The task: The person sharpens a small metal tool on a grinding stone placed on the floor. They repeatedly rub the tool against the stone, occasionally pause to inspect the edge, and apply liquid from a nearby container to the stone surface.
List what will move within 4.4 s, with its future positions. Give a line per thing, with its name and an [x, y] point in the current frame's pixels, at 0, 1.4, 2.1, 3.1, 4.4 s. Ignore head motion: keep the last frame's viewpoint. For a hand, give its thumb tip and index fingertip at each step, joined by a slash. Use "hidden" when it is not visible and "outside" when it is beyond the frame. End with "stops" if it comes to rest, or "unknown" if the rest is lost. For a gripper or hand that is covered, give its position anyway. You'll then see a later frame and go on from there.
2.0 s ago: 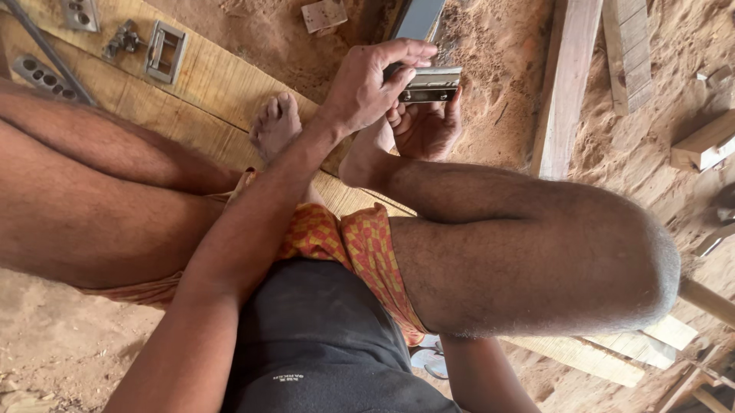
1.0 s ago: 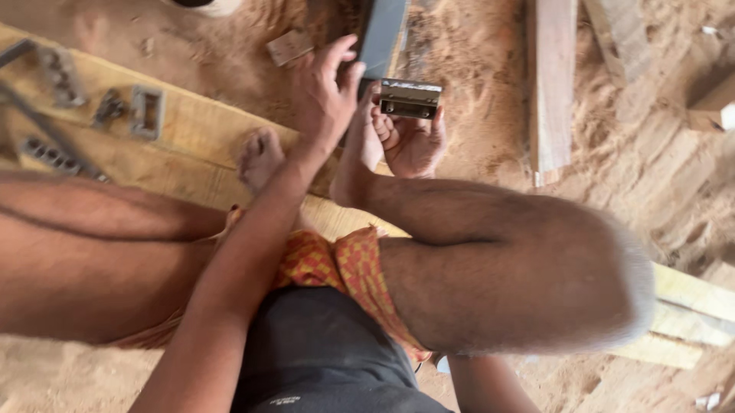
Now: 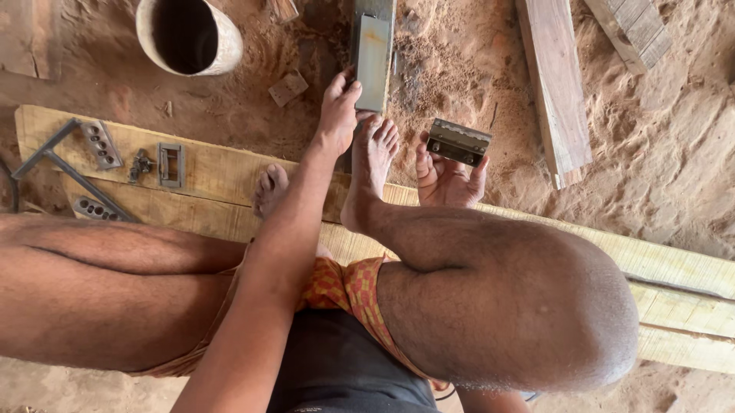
metal blade holder with planer blade: [458, 142] [386, 80] [382, 64] [382, 78] [372, 105]
left hand: [362, 74]/[362, 59] [370, 104]/[358, 81] [426, 117]/[390, 68] [417, 134]/[388, 70] [407, 163]/[386, 89]
right hand: [485, 159]/[444, 135] [383, 97]/[398, 64] [390, 77]/[384, 47] [389, 106]/[380, 73] [384, 119]/[365, 94]

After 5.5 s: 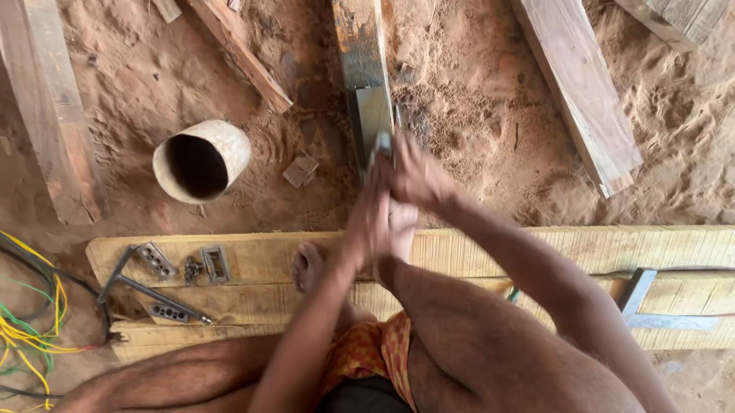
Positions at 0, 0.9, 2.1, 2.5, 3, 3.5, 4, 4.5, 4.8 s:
metal blade holder with planer blade: [382, 157] [381, 171] [389, 96] [389, 86] [390, 81] [394, 85] [391, 82] [400, 88] [396, 134]
left hand: [421, 217]/[389, 155] [422, 226]/[388, 164] [417, 162]/[389, 92] [421, 156]/[394, 84] [422, 152]/[392, 80] [425, 155]/[403, 84] [421, 155]/[393, 84] [426, 163]/[408, 110] [433, 199]/[408, 139]
right hand: [387, 158]/[376, 139] [382, 167]/[373, 148] [379, 109]/[379, 85] [371, 105]/[371, 83] [371, 102]/[373, 79] [376, 105]/[376, 82] [371, 111]/[374, 85] [401, 121]/[394, 99] [409, 159]/[390, 126]

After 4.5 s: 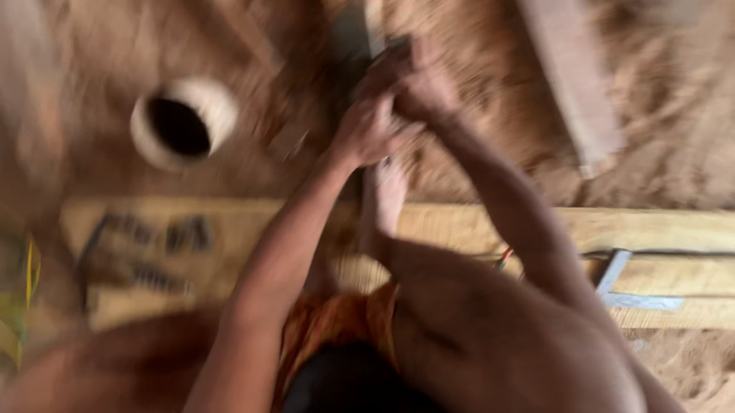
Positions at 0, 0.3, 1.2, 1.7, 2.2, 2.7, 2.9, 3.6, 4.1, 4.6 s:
metal blade holder with planer blade: [390, 63] [384, 111] [373, 139] [371, 131] [374, 113] [376, 112] [385, 69] [375, 140] stops
left hand: [414, 140]/[398, 86] [420, 178]/[396, 115] [414, 190]/[382, 124] [412, 178]/[381, 120] [412, 163]/[387, 101] [405, 169]/[386, 113] [415, 142]/[388, 83] [412, 195]/[386, 132] [410, 191]/[384, 128] [409, 191]/[385, 124]
right hand: [391, 99]/[384, 75] [397, 137]/[379, 102] [380, 146]/[369, 120] [390, 131]/[360, 112] [376, 118]/[359, 98] [381, 136]/[370, 100] [387, 125]/[374, 94] [389, 139]/[372, 120] [387, 140]/[370, 117] [393, 133]/[373, 113]

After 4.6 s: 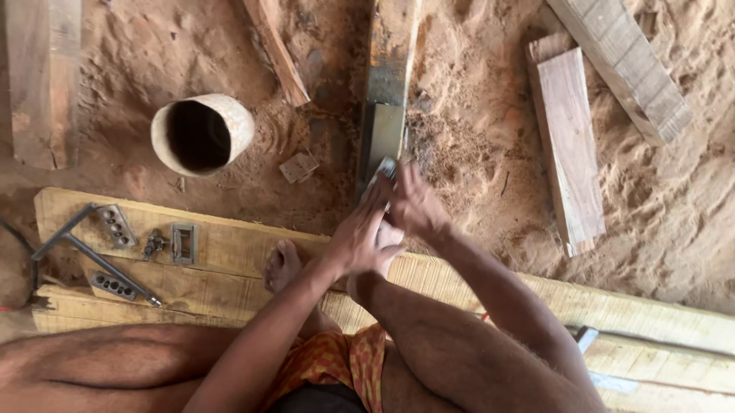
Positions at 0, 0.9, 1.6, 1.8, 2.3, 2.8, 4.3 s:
metal blade holder with planer blade: [384, 180] [386, 183] [399, 117] [390, 169] [393, 173] [389, 171] [419, 189]
left hand: [405, 240]/[395, 173] [406, 242]/[394, 181] [417, 195]/[403, 139] [412, 230]/[394, 167] [412, 233]/[391, 173] [409, 225]/[398, 171] [421, 200]/[419, 175]
right hand: [397, 179]/[382, 157] [394, 192]/[381, 166] [403, 140]/[395, 114] [396, 176]/[387, 153] [397, 176]/[390, 157] [401, 171]/[381, 152] [424, 203]/[418, 180]

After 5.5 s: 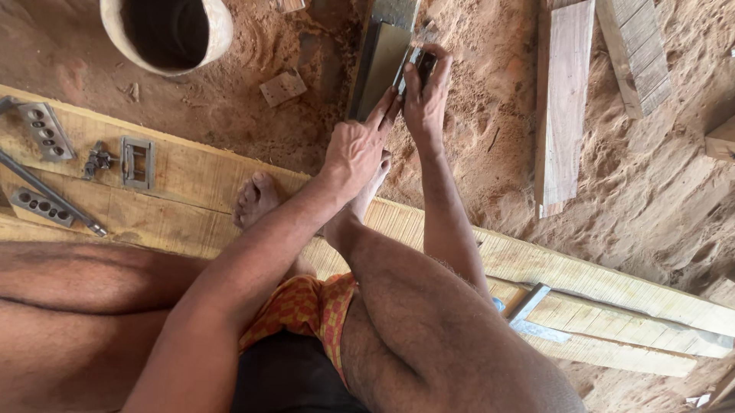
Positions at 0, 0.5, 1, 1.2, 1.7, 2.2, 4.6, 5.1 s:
metal blade holder with planer blade: [410, 77] [408, 68] [392, 112] [409, 47] [410, 51] [411, 50] [391, 68] [397, 61]
left hand: [375, 141]/[397, 98] [391, 157]/[391, 93] [378, 156]/[384, 109] [379, 139]/[387, 81] [383, 144]/[391, 82] [374, 121]/[368, 102] [361, 139]/[375, 99] [361, 153]/[374, 104]
right hand: [411, 41]/[427, 22] [414, 31]/[416, 26] [396, 66]/[428, 40] [411, 16]/[427, 5] [414, 21]/[432, 4] [411, 21]/[428, 9] unknown

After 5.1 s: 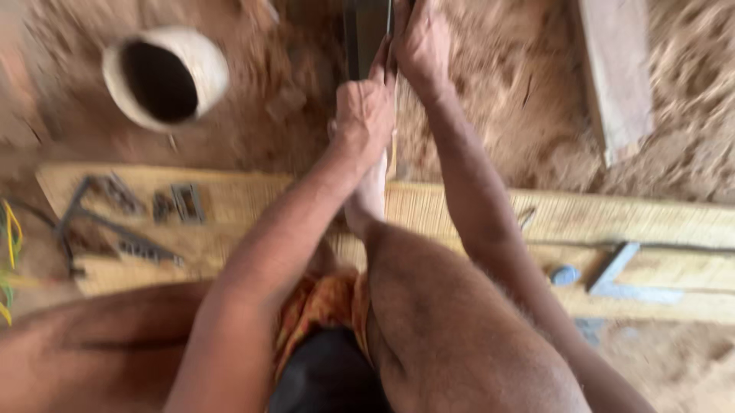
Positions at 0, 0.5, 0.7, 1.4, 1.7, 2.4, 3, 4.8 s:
metal blade holder with planer blade: [394, 32] [399, 18] [393, 105] [397, 26] [394, 109] [397, 5] [396, 33] outside
left hand: [385, 137]/[386, 83] [380, 130]/[387, 80] [394, 168]/[382, 115] [396, 135]/[388, 67] [381, 149]/[383, 99] [383, 93]/[379, 66] [374, 119]/[380, 78] [376, 63]/[380, 77]

